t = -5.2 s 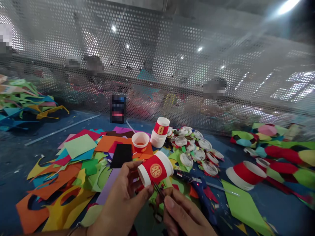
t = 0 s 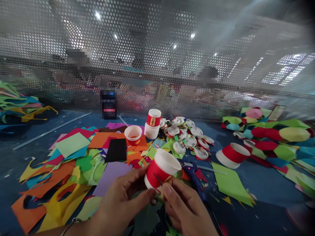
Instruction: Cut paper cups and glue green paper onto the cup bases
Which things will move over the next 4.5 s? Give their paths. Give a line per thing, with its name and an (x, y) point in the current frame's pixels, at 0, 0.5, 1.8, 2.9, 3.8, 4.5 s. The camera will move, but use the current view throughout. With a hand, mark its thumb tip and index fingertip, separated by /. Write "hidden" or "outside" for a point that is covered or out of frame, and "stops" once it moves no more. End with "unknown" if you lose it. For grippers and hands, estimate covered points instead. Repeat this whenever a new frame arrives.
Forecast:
red and white paper cup: (161, 169) (155, 164) (156, 162) (158, 166) (158, 170) (160, 175)
small metal scissors: (160, 183) (162, 179) (157, 183) (157, 185) (158, 190) (159, 198)
left hand: (155, 185)/(158, 169) (151, 176)/(147, 159) (149, 175)/(145, 156) (151, 181)/(148, 165) (152, 185)/(147, 169) (153, 193)/(150, 176)
right hand: (164, 182)/(166, 199) (164, 178)/(168, 195) (159, 178)/(164, 195) (159, 181)/(162, 197) (160, 185)/(161, 197) (162, 192)/(165, 205)

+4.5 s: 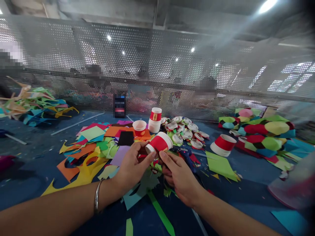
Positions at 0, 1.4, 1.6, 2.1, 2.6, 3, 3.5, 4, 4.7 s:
left hand: (154, 152)/(153, 146) (158, 154)/(159, 146) (158, 156)/(156, 143) (156, 152)/(152, 137) (156, 154)/(151, 144) (158, 156)/(153, 146) (158, 156)/(153, 146) (158, 156)/(153, 146) (154, 150)/(148, 141)

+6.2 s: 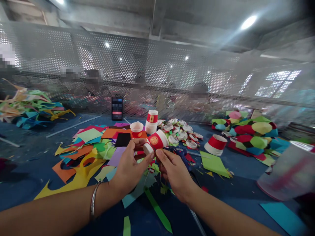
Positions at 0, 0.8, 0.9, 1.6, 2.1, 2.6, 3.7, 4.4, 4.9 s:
red and white paper cup: (157, 140) (158, 149) stops
round white cup base: (148, 150) (149, 154) (150, 156) (150, 159) (147, 158) (147, 157) (145, 156) (148, 162) (147, 164)
small metal scissors: (156, 155) (159, 149) (160, 150) (159, 151) (159, 153) (159, 152) (159, 150) (156, 154) (157, 154)
left hand: (154, 153)/(146, 142) (145, 148)/(153, 147) (145, 149)/(154, 149) (145, 150)/(153, 150) (145, 149)/(156, 155) (144, 148)/(156, 155) (144, 148)/(154, 157) (147, 151)/(155, 163) (147, 153)/(157, 166)
right hand: (157, 150)/(159, 162) (161, 153)/(162, 157) (160, 154)/(162, 158) (160, 156)/(162, 161) (160, 156)/(161, 163) (160, 156)/(161, 163) (161, 155)/(164, 161) (159, 158)/(161, 164) (159, 158)/(160, 165)

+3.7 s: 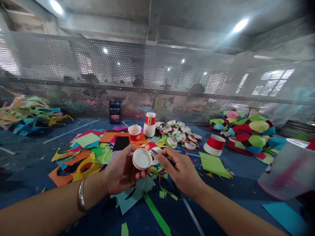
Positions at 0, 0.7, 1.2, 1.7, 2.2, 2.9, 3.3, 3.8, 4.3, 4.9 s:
round white cup base: (142, 159) (145, 165) (145, 167) (143, 150) (145, 152) (143, 152) (143, 154) (144, 155) (142, 163) (145, 180)
small metal scissors: (157, 153) (153, 157) (154, 157) (153, 156) (152, 160) (151, 160) (151, 161) (152, 161) (154, 160) (155, 165)
left hand: (141, 150)/(151, 160) (144, 154)/(153, 166) (145, 155)/(154, 169) (143, 149)/(146, 141) (147, 161)/(148, 144) (146, 162)/(147, 145) (143, 166)/(147, 147) (142, 163)/(149, 147) (141, 167)/(142, 169) (145, 185)/(146, 187)
right hand: (158, 157)/(162, 163) (156, 161)/(158, 166) (156, 160)/(158, 167) (156, 158)/(159, 166) (153, 162)/(159, 170) (154, 162)/(159, 171) (153, 161)/(158, 171) (153, 161)/(159, 172) (151, 168)/(155, 165) (151, 173)/(152, 175)

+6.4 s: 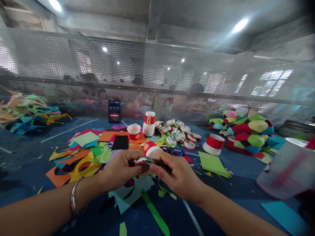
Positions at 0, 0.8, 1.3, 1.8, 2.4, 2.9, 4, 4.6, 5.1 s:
round white cup base: (143, 162) (144, 156) (145, 172) (145, 163) (142, 152) (143, 154) (142, 155) (142, 155) (137, 151)
small metal scissors: (153, 162) (156, 153) (155, 161) (155, 152) (150, 160) (150, 161) (150, 160) (150, 161) (151, 158)
left hand: (149, 168)/(148, 170) (149, 158)/(144, 152) (151, 166)/(152, 166) (148, 174)/(152, 154) (143, 162)/(147, 144) (145, 162)/(148, 145) (146, 164)/(151, 147) (147, 164)/(151, 148) (141, 154)/(144, 154)
right hand: (152, 167)/(156, 172) (152, 163)/(153, 160) (151, 171)/(152, 167) (156, 156)/(155, 162) (152, 162)/(157, 171) (152, 163)/(159, 173) (153, 161)/(161, 174) (153, 161)/(163, 174) (151, 163)/(157, 170)

